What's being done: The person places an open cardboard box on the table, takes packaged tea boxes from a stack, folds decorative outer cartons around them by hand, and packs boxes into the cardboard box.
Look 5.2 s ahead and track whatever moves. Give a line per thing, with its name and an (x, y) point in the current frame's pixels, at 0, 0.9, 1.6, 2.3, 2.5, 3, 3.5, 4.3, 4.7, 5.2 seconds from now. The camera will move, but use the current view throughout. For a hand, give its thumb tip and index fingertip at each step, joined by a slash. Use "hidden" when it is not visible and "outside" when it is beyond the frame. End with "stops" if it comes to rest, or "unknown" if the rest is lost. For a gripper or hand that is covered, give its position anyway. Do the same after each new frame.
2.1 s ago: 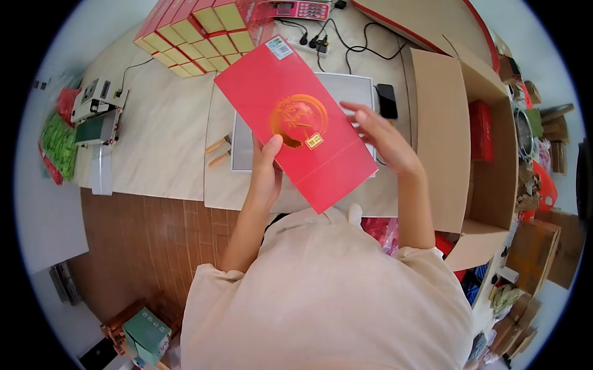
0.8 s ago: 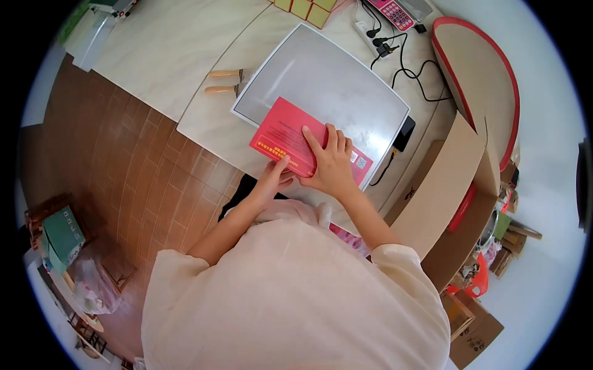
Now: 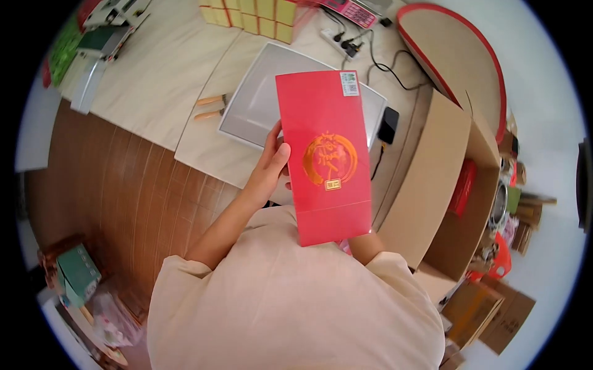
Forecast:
red tea box with gold emblem: (326, 157) (343, 174) (336, 153) (397, 189) (402, 180) (500, 202) (468, 185) stops
left hand: (281, 143)/(286, 124) (298, 157)/(296, 135) (284, 126)/(285, 110) (382, 168)/(371, 145) (395, 154)/(377, 131) (413, 161)/(414, 153) (357, 144)/(356, 143) (308, 101)/(309, 100) outside outside
right hand: (355, 159)/(330, 151) (330, 196)/(345, 163) (327, 163)/(347, 130) (414, 192)/(395, 176) (430, 188)/(410, 178) (502, 216)/(503, 209) (457, 183)/(470, 187) (482, 146)/(490, 143) (387, 43)/(398, 35) outside

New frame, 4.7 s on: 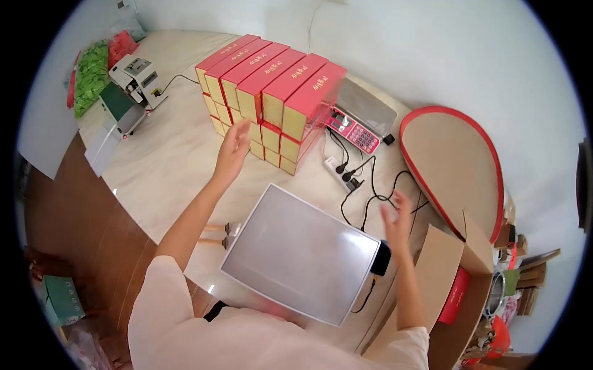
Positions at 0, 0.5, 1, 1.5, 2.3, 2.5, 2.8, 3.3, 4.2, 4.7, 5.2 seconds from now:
red tea box with gold emblem: (291, 88) (291, 88) (304, 91) (316, 133) (300, 284) (300, 284) (300, 284) (301, 285) (252, 265) (280, 274) (314, 287)
red tea box with gold emblem: (313, 98) (321, 102) (329, 106) (368, 134) (316, 260) (316, 260) (315, 260) (315, 259) (258, 237) (294, 246) (329, 264)
left hand: (247, 134)/(249, 122) (297, 86)/(290, 70) (305, 74)/(310, 84) (329, 180)/(295, 137) (281, 296)/(260, 281) (240, 272)/(224, 254) (269, 245)/(261, 226) (271, 241)/(279, 242) (207, 218)/(221, 222) (239, 224)/(246, 222) (285, 241)/(292, 242)
right hand: (383, 206)/(396, 192) (335, 105)/(327, 108) (337, 98)/(326, 102) (393, 152)/(375, 148) (349, 246)/(340, 229) (388, 252)/(376, 241) (366, 280)/(367, 264) (365, 278)/(363, 264) (312, 248)/(310, 238) (350, 262)/(342, 253) (377, 281)/(373, 275)

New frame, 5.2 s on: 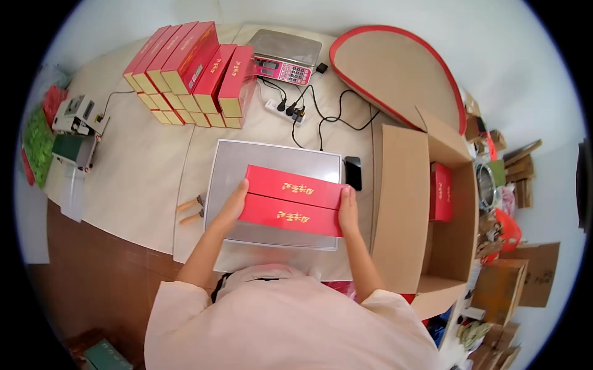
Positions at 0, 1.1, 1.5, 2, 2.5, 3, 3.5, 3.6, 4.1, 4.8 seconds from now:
red tea box with gold emblem: (291, 216) (254, 216) (255, 192) (270, 182) (272, 184) (271, 183) (274, 181) (274, 181) (272, 174) (262, 217)
red tea box with gold emblem: (296, 189) (261, 184) (293, 175) (311, 183) (306, 183) (304, 184) (304, 184) (304, 183) (312, 177) (273, 188)
left hand: (244, 179)/(254, 181) (237, 232)/(242, 224) (248, 207)/(236, 187) (239, 187)/(252, 171) (264, 148)/(267, 131) (267, 149)/(268, 138) (268, 146)/(271, 137) (264, 142)/(273, 137) (253, 186)/(262, 186) (281, 234)/(230, 223)
right hand: (346, 188)/(343, 186) (238, 164)/(243, 169) (285, 188)/(295, 158) (332, 204)/(325, 177) (325, 161)/(325, 146) (322, 162)/(318, 148) (324, 160)/(321, 146) (324, 159)/(318, 144) (310, 180)/(302, 178) (267, 174)/(258, 172)

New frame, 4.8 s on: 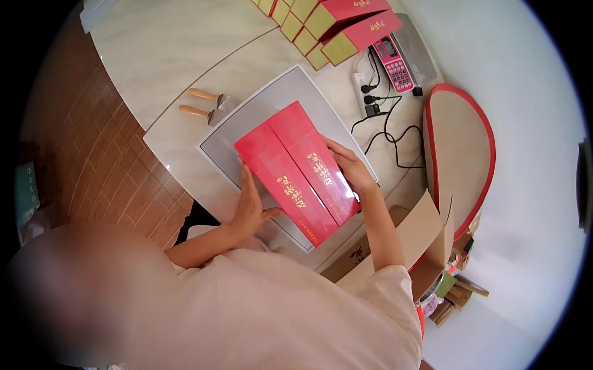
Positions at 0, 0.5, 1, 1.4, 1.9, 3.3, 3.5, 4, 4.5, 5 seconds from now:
red tea box with gold emblem: (286, 187) (292, 192) (300, 200) (320, 215) (239, 145) (288, 181) (284, 182) (360, 170) (348, 160) (342, 152)
red tea box with gold emblem: (315, 164) (313, 164) (319, 170) (341, 184) (260, 109) (321, 161) (316, 161) (400, 188) (377, 182) (375, 180)
left hand: (286, 213)/(246, 164) (231, 121)/(224, 91) (289, 126)/(280, 128) (291, 138)/(286, 141) (203, 69)/(210, 83) (218, 127)/(221, 112) (265, 176)/(257, 154) (330, 207)/(329, 150) (292, 173)/(311, 135) (261, 155)/(284, 130)
right hand: (329, 151)/(319, 137) (397, 181)/(386, 167) (369, 223)/(359, 202) (404, 232)/(391, 211) (328, 150)/(323, 140) (383, 157)/(370, 146) (326, 140)/(314, 140) (368, 238)/(388, 195) (357, 226)/(371, 196) (380, 229)/(369, 194)

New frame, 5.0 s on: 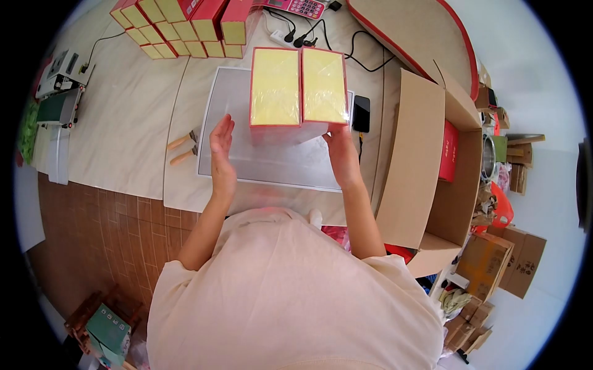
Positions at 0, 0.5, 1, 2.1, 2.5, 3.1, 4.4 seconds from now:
red tea box with gold emblem: (276, 94) (274, 95) (272, 101) (254, 177) (238, 167) (195, 146) (177, 180)
red tea box with gold emblem: (323, 92) (323, 94) (322, 99) (302, 173) (328, 190) (308, 180) (358, 157)
left hand: (210, 142)/(225, 116) (219, 134)/(233, 114) (220, 115)/(234, 100) (249, 158)/(268, 156) (218, 151)/(241, 144) (156, 147)/(187, 131) (145, 175)/(168, 155)
right hand: (351, 123)/(330, 106) (348, 122)/(328, 108) (343, 107)/(325, 101) (324, 152)/(295, 154) (330, 202)/(339, 173) (304, 187)/(303, 158) (350, 153)/(324, 145)

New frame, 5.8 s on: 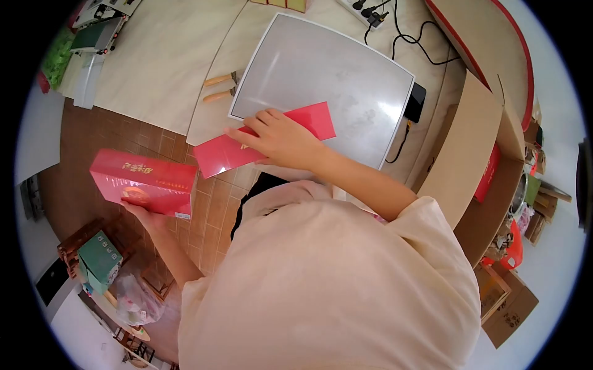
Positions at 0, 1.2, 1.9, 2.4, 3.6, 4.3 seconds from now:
red tea box with gold emblem: (145, 182) (238, 172) (280, 157) (279, 164) (275, 175) (275, 175)
red tea box with gold emblem: (265, 139) (311, 106) (318, 63) (331, 79) (352, 170) (364, 122)
left hand: (119, 200)/(131, 181) (263, 187)/(256, 153) (296, 179)/(302, 153) (259, 170)/(261, 157) (322, 167)/(311, 118) (252, 123)/(258, 109)
right hand: (258, 157)/(230, 131) (323, 126)/(340, 78) (315, 91)/(318, 49) (325, 104)/(330, 63) (387, 175)/(353, 151) (344, 130)/(381, 106)

